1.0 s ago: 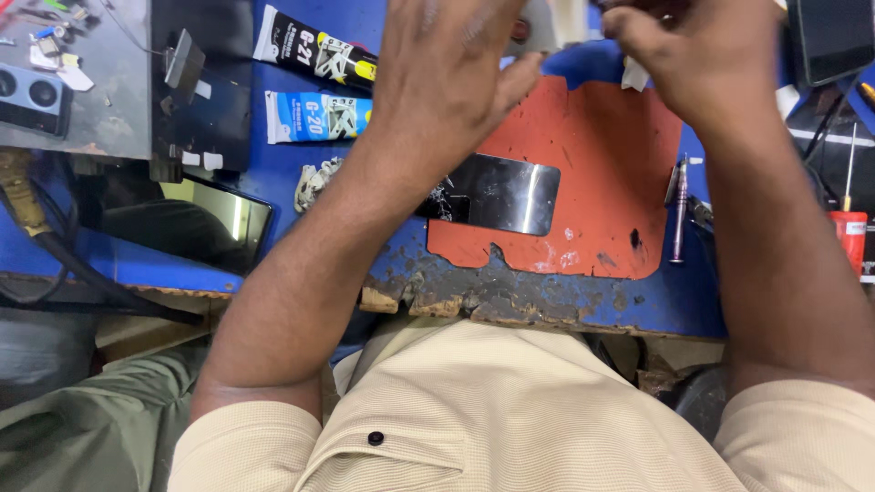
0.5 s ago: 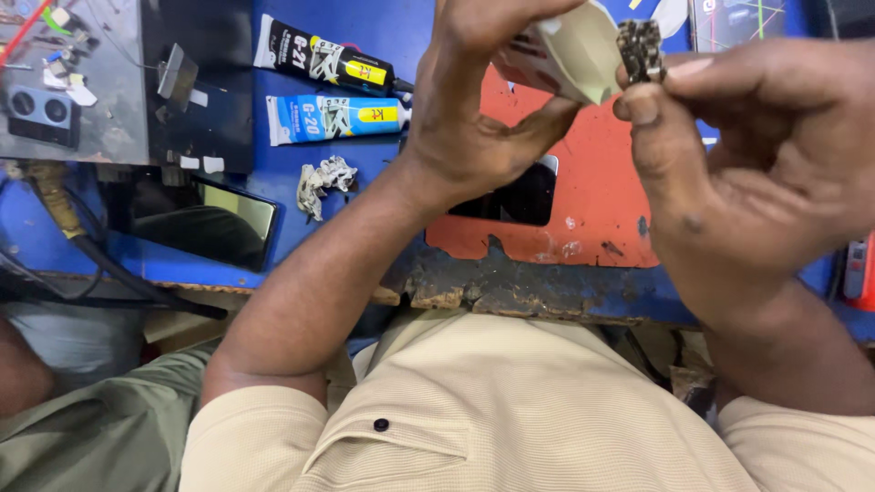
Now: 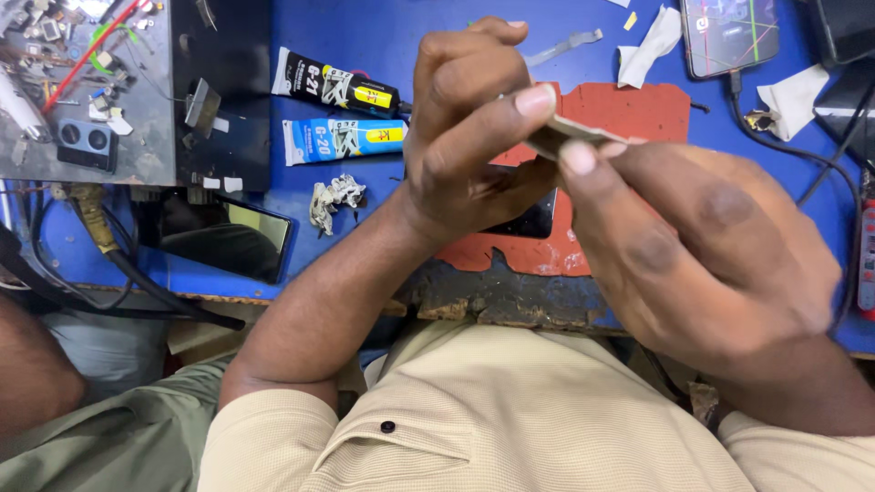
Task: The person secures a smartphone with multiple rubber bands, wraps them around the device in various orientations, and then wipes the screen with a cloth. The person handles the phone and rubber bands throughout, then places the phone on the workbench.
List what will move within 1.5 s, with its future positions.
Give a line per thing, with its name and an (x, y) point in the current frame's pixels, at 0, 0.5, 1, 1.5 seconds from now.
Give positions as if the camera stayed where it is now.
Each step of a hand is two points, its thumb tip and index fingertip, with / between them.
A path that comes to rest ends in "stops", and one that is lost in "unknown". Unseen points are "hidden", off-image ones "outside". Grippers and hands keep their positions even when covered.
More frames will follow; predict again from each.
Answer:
small white printed cardboard box: (567, 137) (549, 66) (546, 102) (542, 108)
left hand: (590, 156)/(536, 103) (577, 95)/(525, 9) (530, 70)/(550, 73) (535, 77)/(541, 75)
right hand: (605, 178)/(590, 146) (617, 63)/(629, 32) (585, 91)/(594, 70) (579, 88)/(592, 86)

